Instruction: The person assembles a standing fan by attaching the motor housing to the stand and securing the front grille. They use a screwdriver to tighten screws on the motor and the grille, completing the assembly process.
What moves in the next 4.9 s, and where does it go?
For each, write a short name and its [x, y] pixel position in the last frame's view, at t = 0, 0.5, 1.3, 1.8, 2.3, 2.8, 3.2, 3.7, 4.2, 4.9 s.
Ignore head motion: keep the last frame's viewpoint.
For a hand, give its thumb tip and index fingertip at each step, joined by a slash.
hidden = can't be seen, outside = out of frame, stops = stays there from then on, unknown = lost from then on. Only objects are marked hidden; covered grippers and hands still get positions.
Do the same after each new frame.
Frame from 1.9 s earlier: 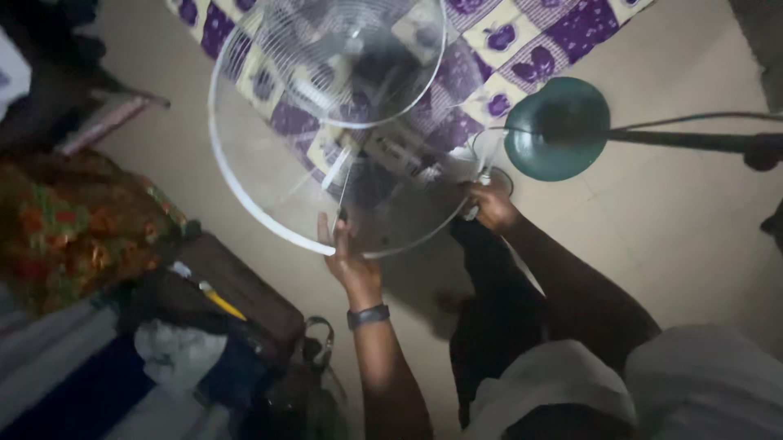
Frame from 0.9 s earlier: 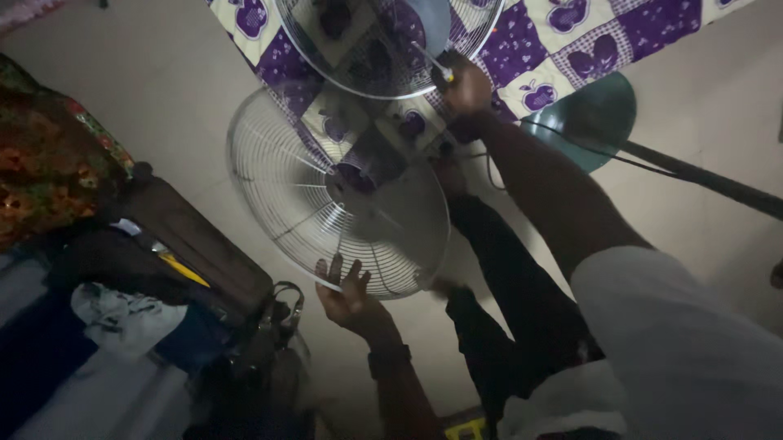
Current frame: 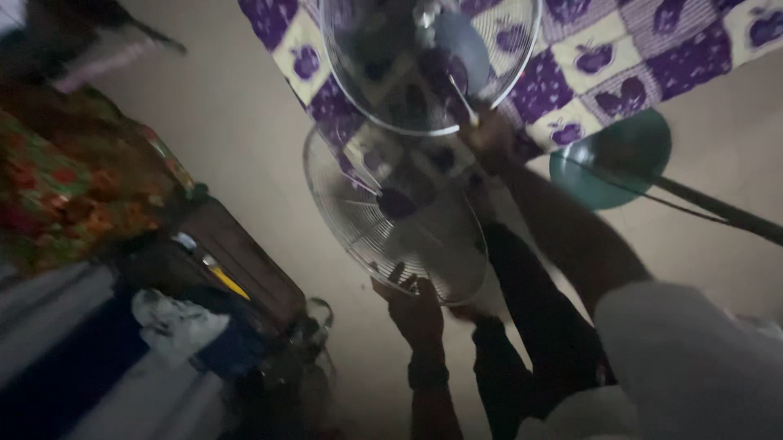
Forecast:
large white wire fan grille: [394, 205] [434, 259] outside outside outside outside outside outside outside outside
yellow-handled screwdriver: [471, 114] [502, 234] outside outside outside outside outside outside outside outside
left hand: [420, 277]/[385, 264] [424, 314]/[395, 291] outside outside outside outside outside outside outside outside
right hand: [461, 125]/[469, 123] [487, 247]/[486, 239] outside outside outside outside outside outside outside outside

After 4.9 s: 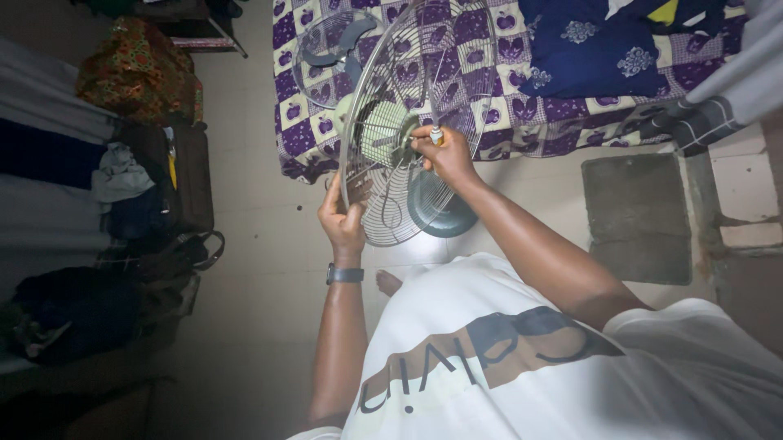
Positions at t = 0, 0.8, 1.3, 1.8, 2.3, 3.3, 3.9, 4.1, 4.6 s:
yellow-handled screwdriver: [437, 134] [429, 138] [424, 140] stops

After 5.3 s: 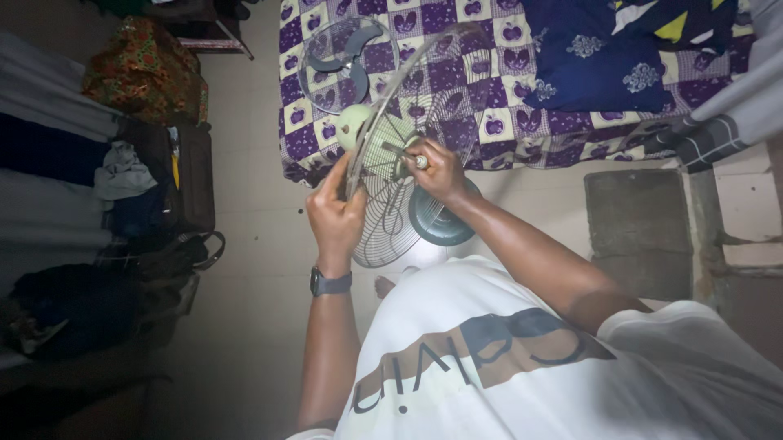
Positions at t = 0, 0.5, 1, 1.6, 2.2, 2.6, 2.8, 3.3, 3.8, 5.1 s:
left hand: [356, 192]/[347, 154] [360, 183]/[350, 152] [353, 186]/[349, 166] [343, 176]/[336, 159] [352, 174]/[344, 158] [355, 173]/[347, 159] [354, 168]/[345, 154] [354, 170]/[342, 153] [356, 166]/[345, 153] [347, 174]/[339, 156]

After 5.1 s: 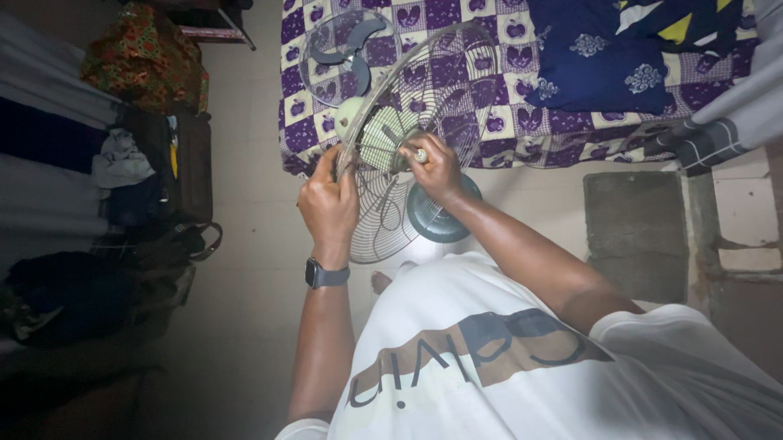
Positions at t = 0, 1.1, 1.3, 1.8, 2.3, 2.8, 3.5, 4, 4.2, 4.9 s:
large white wire fan grille: [407, 138] [406, 139] [406, 139] [412, 134] [395, 150] [405, 144] stops
yellow-handled screwdriver: [420, 154] [421, 156] [422, 157] [440, 163] [431, 158] [428, 157] [421, 158] [416, 158] [419, 158] [426, 157]
left hand: [347, 166]/[339, 148] [361, 168]/[344, 147] [360, 175]/[346, 154] [360, 200]/[349, 157] [347, 161]/[354, 142] [355, 179]/[351, 129] [350, 152]/[350, 142] [353, 155]/[347, 138] [354, 153]/[351, 139] [354, 147]/[345, 128]
right hand: [403, 151]/[407, 147] [406, 154]/[408, 148] [408, 156]/[412, 152] [424, 161]/[427, 165] [409, 153]/[412, 151] [408, 156]/[412, 150] [405, 154]/[409, 146] [402, 153]/[409, 148] [402, 153]/[411, 145] [408, 153]/[410, 148]

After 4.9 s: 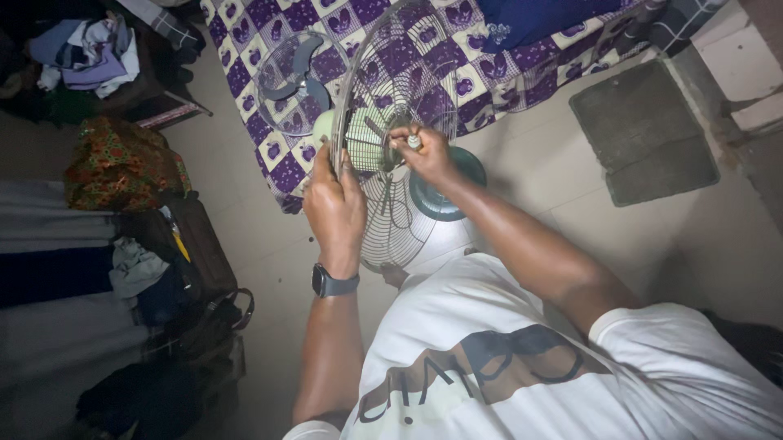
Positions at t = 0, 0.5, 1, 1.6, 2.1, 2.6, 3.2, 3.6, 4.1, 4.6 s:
yellow-handled screwdriver: [414, 141] [406, 144] [412, 147] [407, 149] [409, 149] [421, 144] [451, 147] [444, 150] stops
right hand: [395, 143]/[395, 138] [391, 144]/[395, 137] [389, 145]/[393, 140] [392, 146]/[394, 137] [391, 147]/[392, 138] [403, 154]/[403, 134] [462, 160]/[460, 144] [457, 161]/[454, 147] stops

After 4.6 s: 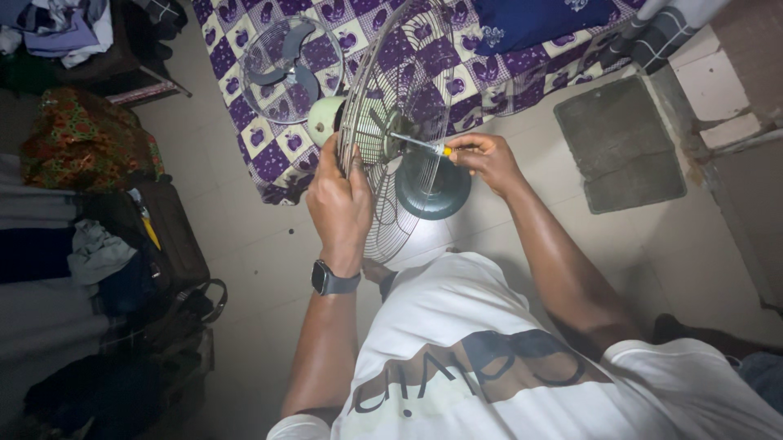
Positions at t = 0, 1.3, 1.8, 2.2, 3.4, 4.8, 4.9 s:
left hand: [354, 157]/[337, 136] [357, 152]/[340, 131] [359, 154]/[339, 135] [369, 157]/[342, 141] [363, 174]/[339, 119] [373, 186]/[345, 166] [364, 177]/[339, 154]
right hand: [454, 158]/[449, 147] [462, 161]/[472, 149] [461, 162]/[470, 142] [478, 143]/[471, 139] [464, 155]/[469, 140] stops

